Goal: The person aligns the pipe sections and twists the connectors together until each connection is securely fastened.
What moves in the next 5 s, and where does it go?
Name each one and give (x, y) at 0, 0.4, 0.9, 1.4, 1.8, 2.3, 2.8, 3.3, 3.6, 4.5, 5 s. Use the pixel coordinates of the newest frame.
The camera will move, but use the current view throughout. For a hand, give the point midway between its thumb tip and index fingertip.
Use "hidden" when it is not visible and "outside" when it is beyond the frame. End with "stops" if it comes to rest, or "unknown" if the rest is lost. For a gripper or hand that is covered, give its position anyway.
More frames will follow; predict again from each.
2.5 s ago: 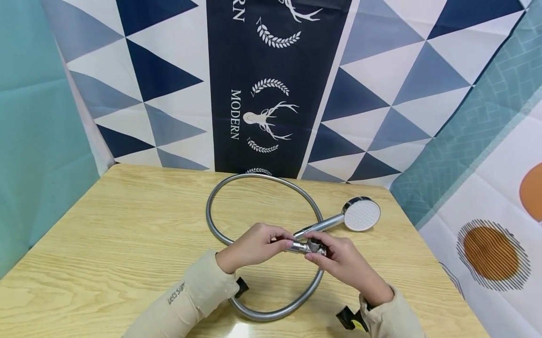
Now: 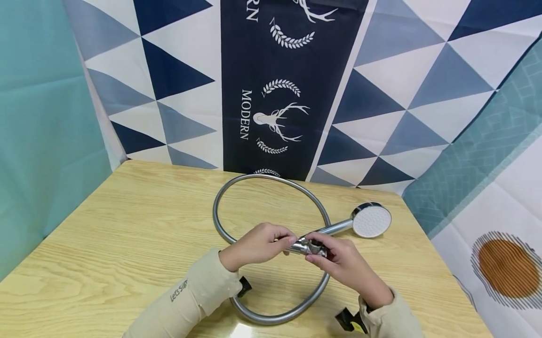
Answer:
left hand: (306, 244) (308, 243) (309, 248) (309, 251) (309, 249) (309, 247) (308, 244) (309, 243) (310, 244) (313, 248) (312, 255)

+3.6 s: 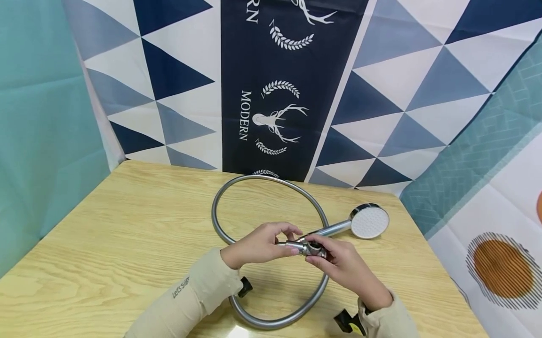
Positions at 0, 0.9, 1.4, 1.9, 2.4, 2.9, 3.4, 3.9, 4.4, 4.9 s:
chrome valve connector: (315, 249) (316, 250) (317, 257) (311, 255) (307, 256) (307, 253) (303, 247) stops
left hand: (309, 245) (312, 249) (311, 256) (302, 258) (300, 258) (303, 255) (298, 253) (294, 254) (296, 256) (298, 257)
right hand: (312, 250) (313, 251) (314, 256) (308, 256) (306, 256) (307, 253) (302, 251) stops

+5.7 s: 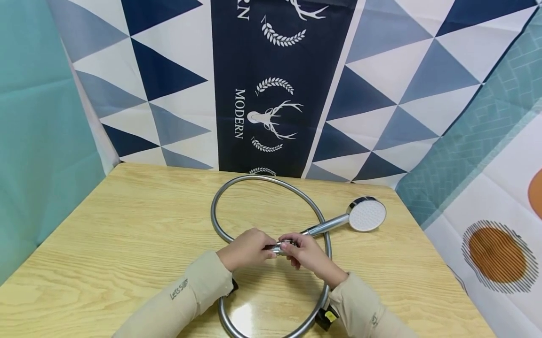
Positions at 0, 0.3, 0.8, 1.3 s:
silver flexible shower hose: (270, 249) (261, 257) (252, 261) hidden
chrome valve connector: (287, 246) (285, 247) (275, 249) hidden
left hand: (284, 257) (267, 265) (250, 271) unknown
right hand: (288, 243) (286, 248) (279, 249) unknown

